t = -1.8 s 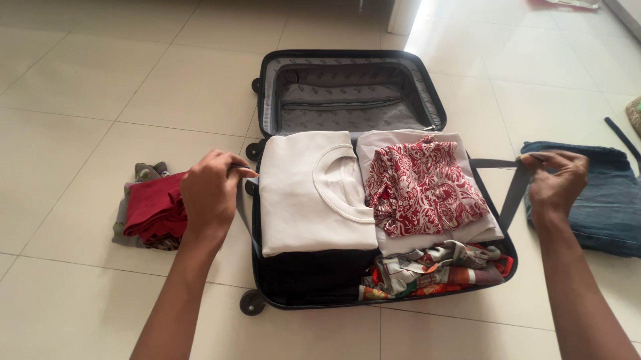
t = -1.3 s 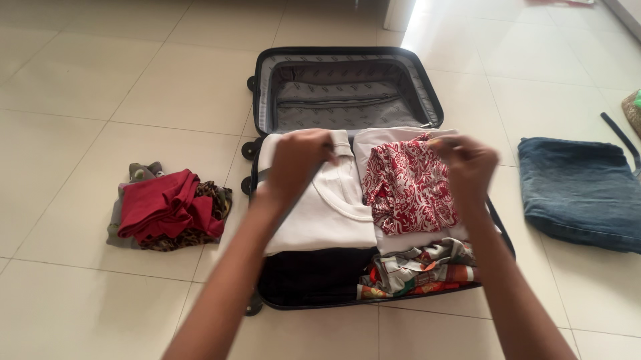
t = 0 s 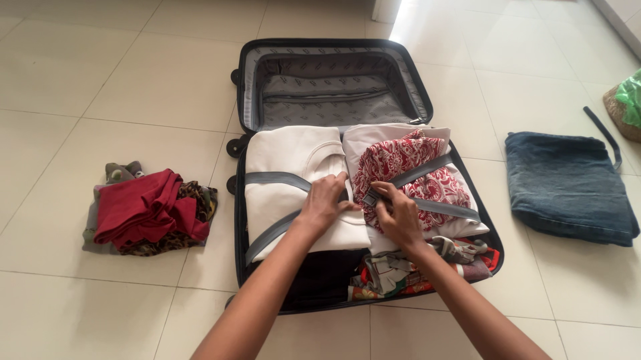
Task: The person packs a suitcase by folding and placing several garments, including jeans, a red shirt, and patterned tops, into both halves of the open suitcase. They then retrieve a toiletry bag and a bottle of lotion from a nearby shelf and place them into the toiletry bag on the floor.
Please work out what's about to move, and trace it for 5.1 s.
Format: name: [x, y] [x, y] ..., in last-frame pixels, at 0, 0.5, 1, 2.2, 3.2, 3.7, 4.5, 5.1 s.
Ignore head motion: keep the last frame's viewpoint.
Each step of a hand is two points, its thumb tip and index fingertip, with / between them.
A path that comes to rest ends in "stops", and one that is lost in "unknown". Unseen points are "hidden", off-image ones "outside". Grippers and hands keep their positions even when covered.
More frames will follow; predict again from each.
grey buckle strap: [298, 186] [300, 184] [295, 181] [281, 186] [298, 181] [302, 185] [314, 184] [314, 184]
grey buckle strap: [411, 176] [425, 170] [424, 170] [435, 171] [417, 165] [415, 167] [401, 176] [401, 176]
left hand: [357, 210]/[343, 183] [343, 201]/[336, 190] [331, 198]/[333, 176] [322, 197]/[321, 179] [349, 193]/[351, 175] [342, 192]/[345, 156] [315, 179]/[282, 144] [289, 182]/[266, 154]
right hand: [382, 203]/[375, 184] [389, 193]/[370, 182] [378, 203]/[374, 186] [391, 196]/[384, 182] [365, 194]/[360, 176] [364, 193]/[367, 171] [370, 193]/[389, 165] [371, 212]/[381, 177]

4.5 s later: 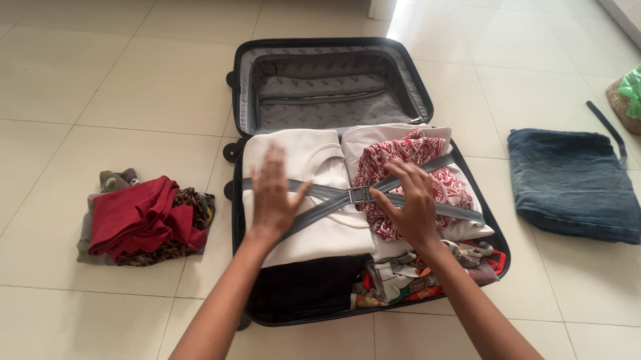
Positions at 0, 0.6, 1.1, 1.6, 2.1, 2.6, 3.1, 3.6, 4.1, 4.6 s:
hard-shell wheeled suitcase: [351, 180] [351, 180] [352, 174] [359, 174] [347, 157] [327, 146] [327, 145] [328, 148] [354, 143] [378, 138]
left hand: [315, 180]/[281, 145] [288, 183]/[265, 156] [243, 189]/[229, 176] [246, 192]/[241, 184] [271, 209]/[256, 204] [344, 241]/[316, 238] [307, 203]/[288, 165] [317, 211]/[299, 173] [348, 240]/[344, 194] [294, 217]/[289, 201]
right hand: [371, 195]/[390, 166] [372, 213]/[381, 178] [347, 275]/[377, 223] [355, 290]/[338, 287] [403, 248]/[407, 247] [464, 203]/[447, 194] [353, 246]/[337, 215] [371, 247]/[356, 226] [444, 242]/[426, 220] [490, 206]/[470, 189]

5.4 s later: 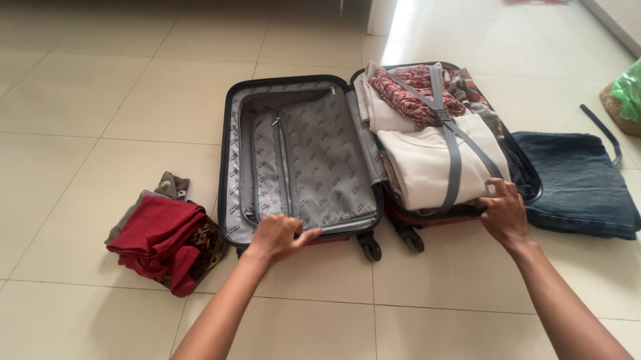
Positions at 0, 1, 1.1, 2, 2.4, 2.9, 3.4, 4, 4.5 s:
grey suitcase divider flap: [309, 160] [303, 147] [311, 138] [401, 142] [402, 139] [409, 134] [399, 129] stops
folded red shirt: [158, 238] [158, 238] [158, 238] [158, 238] [158, 238] [158, 238] [158, 238] [158, 238] [138, 224]
folded grey garment: [126, 216] [126, 216] [126, 216] [126, 216] [126, 216] [126, 216] [126, 216] [126, 216] [91, 199]
left hand: [314, 235]/[288, 241] [316, 168]/[314, 168] [340, 164]/[340, 161] [301, 205]/[293, 201] [311, 216]/[303, 211] [309, 214]/[304, 211] [309, 214]/[303, 212] [200, 191]/[201, 185] [145, 217]/[100, 214]
right hand: [490, 209]/[475, 206] [337, 206]/[350, 162] [331, 196]/[344, 164] [443, 166]/[433, 156] [399, 151]/[383, 122] [448, 85]/[458, 97] [388, 111]/[390, 91] [232, 212]/[230, 214] [186, 246]/[222, 245]

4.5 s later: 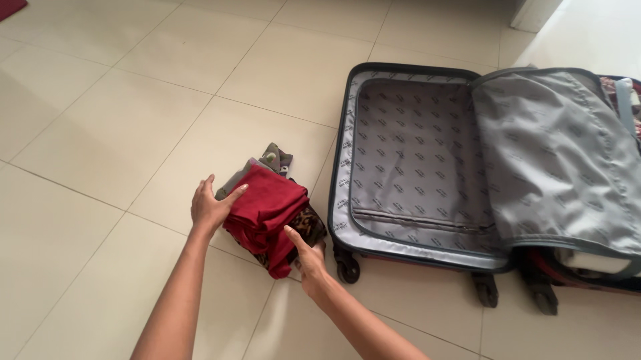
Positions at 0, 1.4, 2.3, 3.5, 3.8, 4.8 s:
folded red shirt: [265, 212] [369, 313] [411, 306] stops
leopard-print garment: [309, 228] [415, 292] [473, 298] stops
folded grey garment: [235, 180] hidden [354, 310] stops
camouflage garment: [275, 159] [316, 265] hidden [352, 274] stops
left hand: [249, 190]/[211, 177] [361, 315]/[349, 297] [389, 256]/[361, 257] [441, 220]/[434, 222] [438, 220]/[435, 224] [415, 207]/[418, 210]
right hand: [286, 232]/[312, 234] [402, 306]/[396, 294] [560, 276]/[532, 275] outside outside outside

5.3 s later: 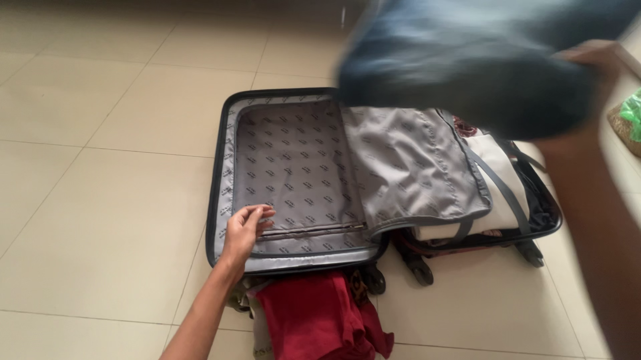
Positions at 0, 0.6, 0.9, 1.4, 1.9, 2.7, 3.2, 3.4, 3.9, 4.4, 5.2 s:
folded blue jeans with belt: [476, 65] [316, 196] [318, 200] [309, 205] [308, 204] [310, 208] [312, 211] [312, 210] [317, 210] [319, 207] [313, 200]
left hand: [259, 209]/[269, 209] [252, 215]/[250, 212] [277, 210]/[251, 206] [277, 231]/[249, 216] [273, 249]/[270, 182] [279, 254]/[266, 182] [283, 256]/[268, 183] [284, 256]/[270, 183] [285, 255]/[271, 184] [288, 256]/[273, 186] [287, 250]/[271, 190]
right hand: [564, 41]/[549, 44] [357, 205]/[353, 207] [350, 197]/[367, 199] [341, 216]/[366, 210] [355, 236]/[324, 170] [313, 144]/[328, 134] [282, 154]/[285, 149] [269, 168]/[270, 169] [261, 158]/[271, 171] [259, 172]/[252, 173] [273, 186]/[267, 179]

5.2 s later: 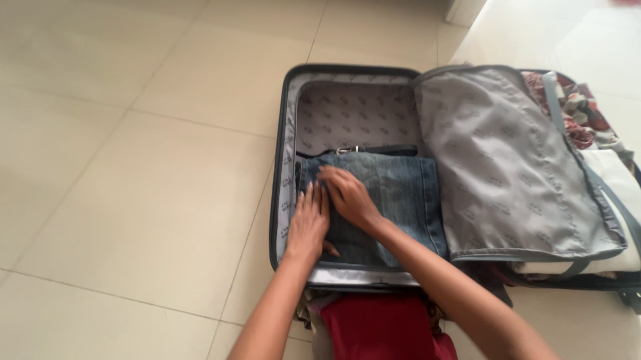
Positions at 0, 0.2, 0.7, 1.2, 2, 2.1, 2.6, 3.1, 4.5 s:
folded blue jeans with belt: [373, 207] [364, 215] [364, 217] [369, 213] stops
folded red shirt: [381, 328] [381, 328] [381, 328] [381, 328] [374, 326] [375, 328] [397, 310] [400, 217] [371, 221]
left hand: [334, 256]/[322, 187] [341, 266]/[324, 196] [339, 276]/[325, 199] [337, 250]/[325, 244] [362, 333]/[343, 299] [362, 336]/[343, 300] [391, 318]/[384, 279] [389, 267]/[366, 250] [388, 247]/[368, 210]
right hand: [327, 185]/[320, 176] [360, 250]/[352, 197] [386, 278]/[375, 205] [402, 256]/[405, 237] [402, 342]/[421, 283] [402, 346]/[418, 285] [430, 323]/[421, 291] [443, 224]/[434, 200] [404, 276]/[382, 212]

